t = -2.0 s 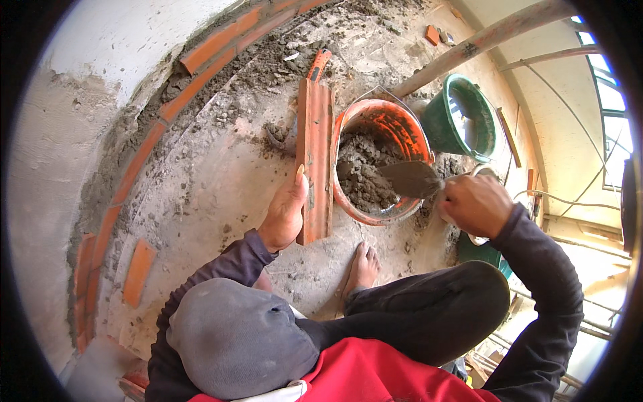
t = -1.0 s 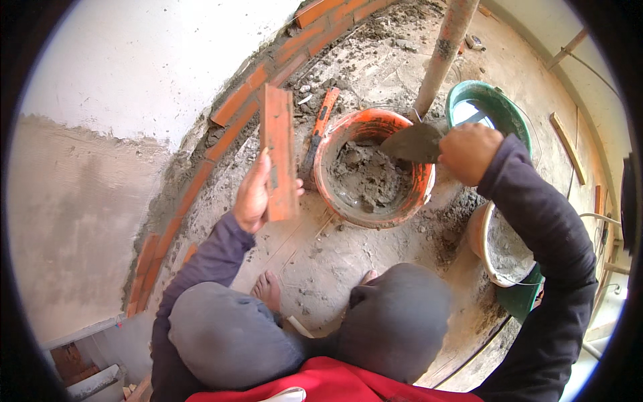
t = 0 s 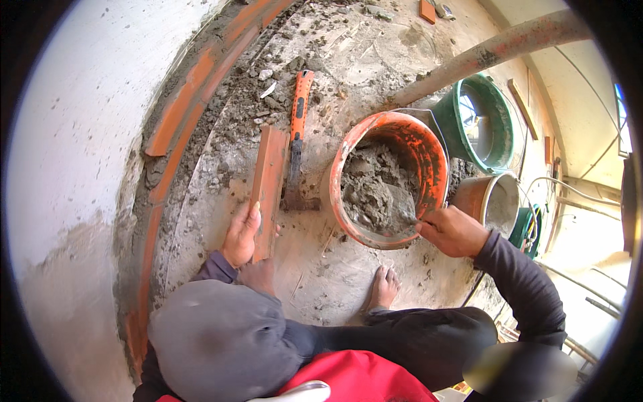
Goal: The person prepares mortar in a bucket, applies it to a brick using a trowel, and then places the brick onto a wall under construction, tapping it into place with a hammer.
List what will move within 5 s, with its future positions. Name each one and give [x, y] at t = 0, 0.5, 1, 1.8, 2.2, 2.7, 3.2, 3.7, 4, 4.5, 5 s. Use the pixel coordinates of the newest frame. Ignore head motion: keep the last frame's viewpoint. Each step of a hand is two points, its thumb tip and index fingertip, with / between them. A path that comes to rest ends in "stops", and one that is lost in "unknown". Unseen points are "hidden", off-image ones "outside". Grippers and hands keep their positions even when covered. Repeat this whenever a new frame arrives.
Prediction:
long ridged red clay brick: [268, 193] [260, 206] [263, 215] [267, 209] [255, 209] [255, 218] stops
steel trowel with wooden handle: [404, 213] [412, 213] [450, 197] [415, 212] [320, 56] [244, 44] [245, 39] [242, 42] [228, 61] [271, 23] [228, 44]
left hand: [254, 210]/[267, 197] [249, 232]/[259, 219] [255, 241]/[260, 231] [265, 240]/[266, 230] [256, 239]/[260, 228] [250, 240]/[257, 227] [256, 238]/[260, 237] [250, 239]/[254, 221] [253, 239]/[255, 230] [246, 235]/[255, 228] [255, 241]/[259, 236]
right hand: [421, 227]/[430, 232] [435, 257]/[440, 248] [468, 222]/[481, 231] [443, 261]/[434, 267] [260, 113]/[274, 97] [225, 69]/[223, 78] [248, 52]/[257, 77] [256, 58]/[255, 80] [244, 67]/[254, 92] [274, 37]/[291, 50] [243, 43]/[254, 62]

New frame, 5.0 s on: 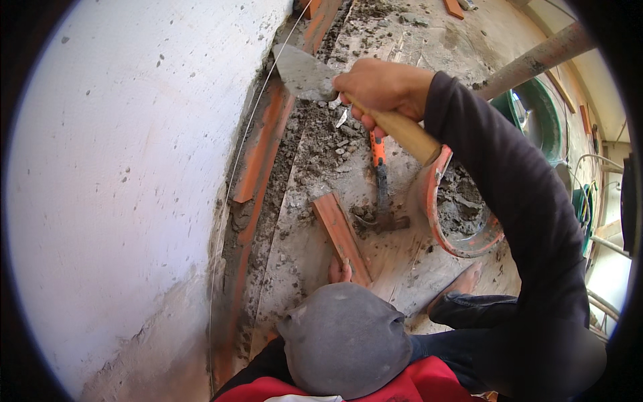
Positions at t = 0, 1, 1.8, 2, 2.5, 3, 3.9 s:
steel trowel with wooden handle: [316, 82] [292, 115] [323, 91] [333, 109] [529, 193] [502, 223] [489, 222]
left hand: [345, 261]/[346, 255] [343, 263]/[345, 244] [342, 262]/[343, 242] [338, 260]/[337, 247] [335, 262]/[336, 248] stops
right hand: [333, 81]/[350, 100] [312, 134]/[311, 156] [339, 110]/[340, 131] [350, 130]/[349, 152] [556, 221]/[565, 216] [525, 245]/[532, 248] [520, 263]/[513, 266]

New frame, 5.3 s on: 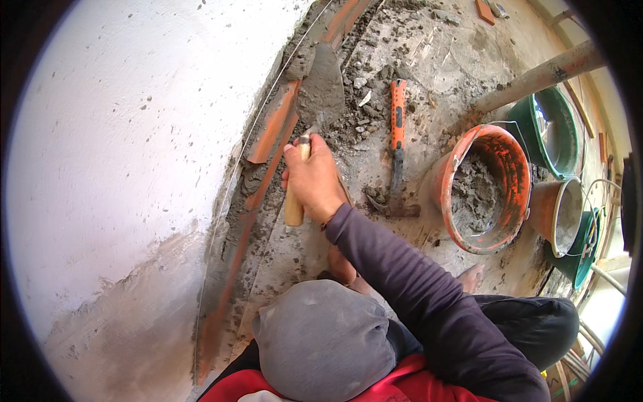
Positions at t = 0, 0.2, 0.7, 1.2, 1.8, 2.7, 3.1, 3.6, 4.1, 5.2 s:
long ridged red clay brick: [344, 193] [342, 210] [356, 233] [360, 248] [345, 221] [346, 222] [343, 195] [345, 245] [346, 199] hidden
steel trowel with wooden handle: [320, 105] [308, 114] [330, 104] [304, 123] [310, 125] [331, 115] [281, 145] [315, 129] [303, 121] [301, 133]
right hand: [288, 148]/[295, 148] [278, 166]/[290, 163] [339, 126]/[328, 144] [328, 145]/[321, 172] [333, 141]/[340, 173] [345, 142]/[342, 164] [296, 173]/[298, 197] [319, 160]/[313, 183] [301, 160]/[302, 178] [314, 165]/[321, 187]

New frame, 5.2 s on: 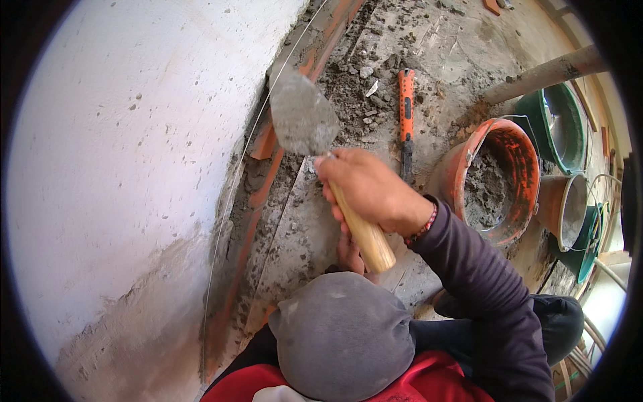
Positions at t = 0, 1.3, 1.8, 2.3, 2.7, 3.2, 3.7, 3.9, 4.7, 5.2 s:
long ridged red clay brick: hidden [351, 216] [351, 216] [350, 217] [351, 216] [362, 246] [355, 213] [345, 209] [349, 211] [372, 159]
steel trowel with wooden handle: [308, 127] [338, 43] [326, 52] [326, 93] [348, 75] [288, 116] [287, 169] [323, 108] [506, 146] [514, 261]
left hand: [355, 235]/[360, 217] [357, 240]/[353, 221] [353, 238]/[355, 220] [352, 236]/[356, 217] [351, 236]/[358, 218] [353, 236]/[358, 217] [353, 236]/[359, 219] [349, 236]/[356, 220] [341, 235]/[353, 221] [343, 174]/[381, 170]
right hand: [323, 161]/[330, 185] [339, 48]/[344, 70] [325, 62]/[332, 84] [337, 115]/[346, 148] [366, 99]/[358, 119] [308, 142]/[304, 168] [307, 192]/[307, 217] [335, 142]/[339, 172] [543, 214]/[544, 195] [531, 287]/[531, 303]

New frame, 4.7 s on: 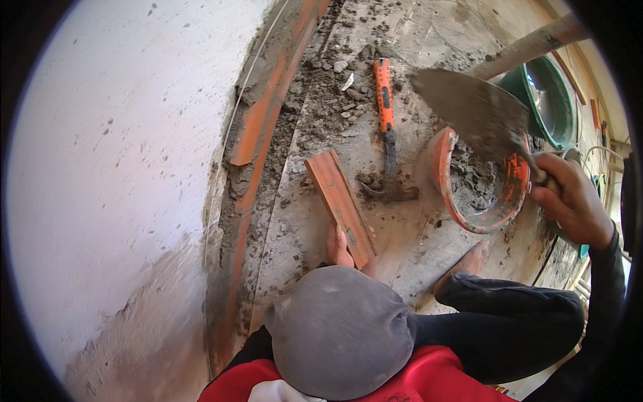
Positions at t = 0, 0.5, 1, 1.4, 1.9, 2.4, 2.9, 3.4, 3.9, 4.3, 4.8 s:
long ridged red clay brick: [340, 206] [354, 152] [350, 181] [325, 207] [318, 225] [320, 224] [309, 214] [359, 149] [402, 147] [424, 154] [427, 153]
steel trowel with wooden handle: [492, 125] [514, 244] [527, 251] [491, 54] [349, 26] [309, 72] [384, 55] [549, 163] [537, 176] [516, 195] [498, 203]
left hand: [332, 232]/[344, 216] [325, 170]/[364, 162] [318, 191]/[361, 183] [301, 223]/[335, 213] [299, 244]/[329, 232] [299, 244]/[330, 232] [288, 239]/[318, 222] [329, 180]/[365, 156] [376, 168]/[405, 150] [403, 173]/[428, 160] [406, 173]/[426, 157]
right hand: [538, 193]/[537, 173] [533, 269]/[534, 285] [533, 265]/[538, 250] [532, 117]/[529, 92] [388, 29]/[387, 25] [348, 59]/[337, 55] [438, 65]/[426, 51] [579, 189]/[583, 184] [557, 204]/[566, 210] [534, 212]/[547, 214] [520, 216]/[525, 216]

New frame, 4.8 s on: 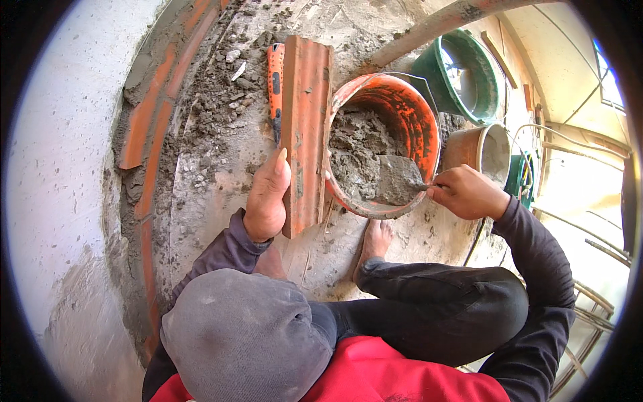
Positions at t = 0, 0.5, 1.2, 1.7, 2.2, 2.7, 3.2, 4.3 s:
long ridged red clay brick: [306, 135] [290, 130] [294, 132] [295, 132] [294, 128] [283, 125] [284, 125] [291, 126]
steel trowel with wooden handle: [405, 182] [424, 149] [396, 173] [419, 158] [394, 184] [419, 169] [411, 128] [423, 149]
left hand: [277, 158]/[311, 140] [259, 158]/[294, 131] [265, 157]/[300, 131] [265, 156]/[302, 132] [266, 155]/[300, 133] [257, 153]/[294, 128] [256, 148]/[293, 127] [263, 150]/[299, 131]
right hand: [431, 194]/[439, 193] [460, 174]/[467, 165] [431, 180]/[442, 180] [445, 175]/[460, 170] [424, 189]/[438, 197] [465, 179]/[475, 193] [449, 165]/[451, 163] [459, 165]/[467, 167]

